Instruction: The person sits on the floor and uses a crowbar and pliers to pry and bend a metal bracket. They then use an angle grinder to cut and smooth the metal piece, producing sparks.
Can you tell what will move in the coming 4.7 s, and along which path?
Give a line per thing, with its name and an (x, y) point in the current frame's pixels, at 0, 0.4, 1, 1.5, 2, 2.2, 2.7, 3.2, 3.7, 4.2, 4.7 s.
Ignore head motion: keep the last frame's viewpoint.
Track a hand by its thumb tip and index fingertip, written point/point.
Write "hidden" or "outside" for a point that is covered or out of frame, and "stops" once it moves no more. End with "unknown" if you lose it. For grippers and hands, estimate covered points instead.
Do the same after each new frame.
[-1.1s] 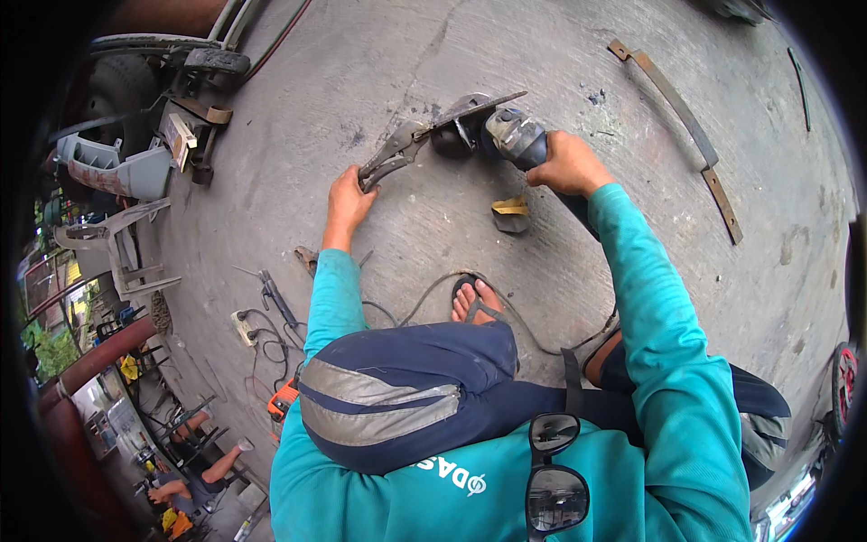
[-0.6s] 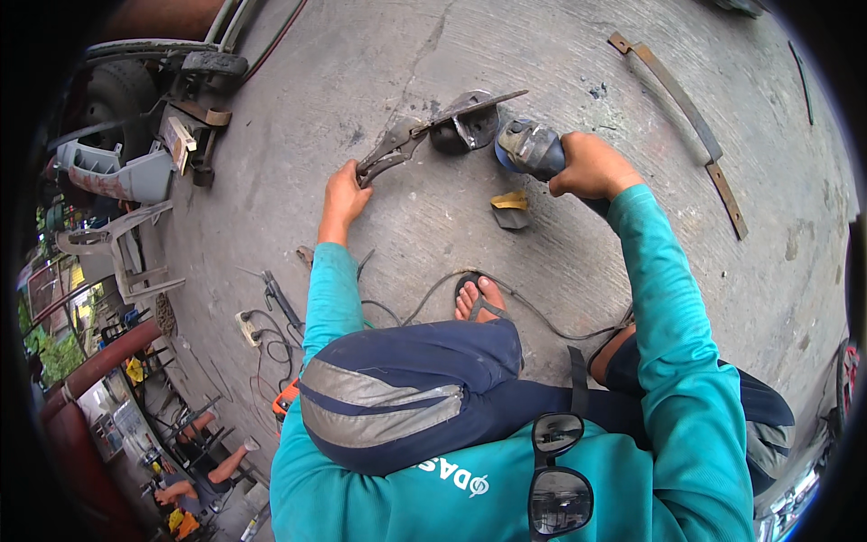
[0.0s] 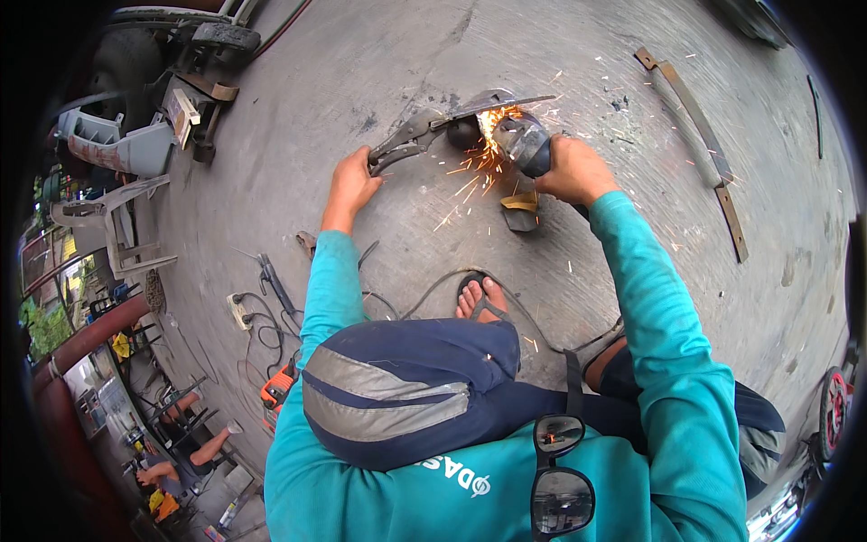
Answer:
angle grinder: (540, 157) (538, 155) (538, 153) (547, 153) (541, 154) (539, 152) (549, 157) (658, 139) (674, 137) (694, 137) (685, 141)
locking pliers: (402, 142) (401, 142) (403, 144) (404, 140) (402, 137) (401, 137) (405, 135) (399, 133) (401, 143) (394, 121) (394, 99)
welded metal bracket: (485, 117) (482, 119) (486, 119) (486, 119) (485, 119) (483, 119) (488, 119) (469, 92) (485, 119) (484, 125) (482, 103)
left hand: (377, 178)/(368, 162) (378, 178)/(369, 161) (380, 177)/(372, 161) (380, 175)/(373, 158) (377, 167)/(370, 149) (376, 165)/(371, 144) (381, 159)/(374, 142) (392, 177)/(380, 166) (383, 174)/(372, 162) (360, 148)/(364, 122) (355, 124)/(368, 106)
right hand: (541, 184)/(554, 163) (543, 181)/(555, 160) (541, 177)/(555, 155) (546, 180)/(557, 159) (549, 179)/(559, 158) (548, 177)/(555, 155) (557, 184)/(562, 158) (647, 161)/(651, 137) (660, 144)/(665, 130) (679, 138)/(682, 130) (672, 145)/(677, 134)

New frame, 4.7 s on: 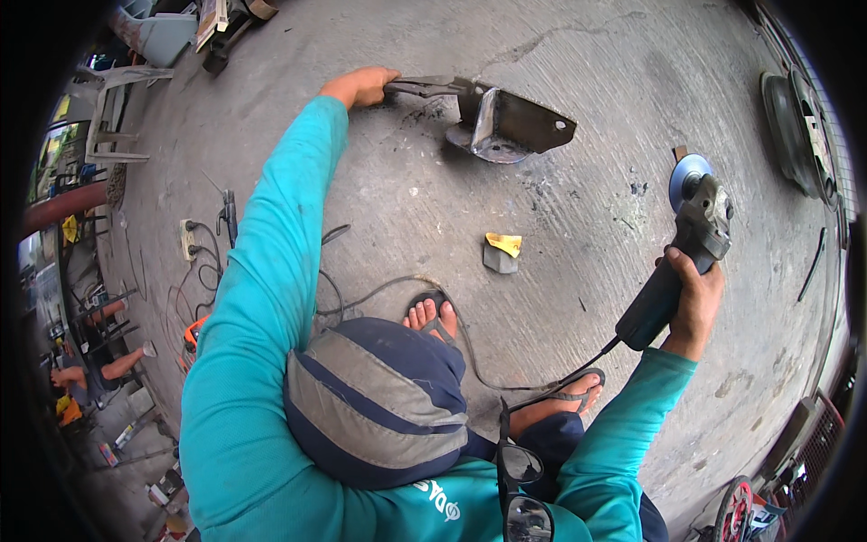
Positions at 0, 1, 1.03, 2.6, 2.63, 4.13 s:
angle grinder: (687, 252) (673, 252) (673, 251) (643, 251) (644, 250) (632, 271)
locking pliers: (424, 87) (411, 109) (408, 110) (399, 127) (399, 127) (486, 239)
welded metal bracket: (505, 125) (505, 103) (503, 99) (499, 103) (499, 103) (467, 141)
left hand: (375, 94)/(394, 81) (383, 131)/(383, 119) (383, 135)/(382, 123) (567, 294)/(584, 243) (557, 261)/(568, 211) (514, 248)/(509, 271)
right hand: (674, 252)/(681, 241) (658, 251)/(668, 236) (658, 250)/(667, 235) (620, 242)/(622, 247) (626, 248)/(628, 252) (505, 256)/(524, 260)

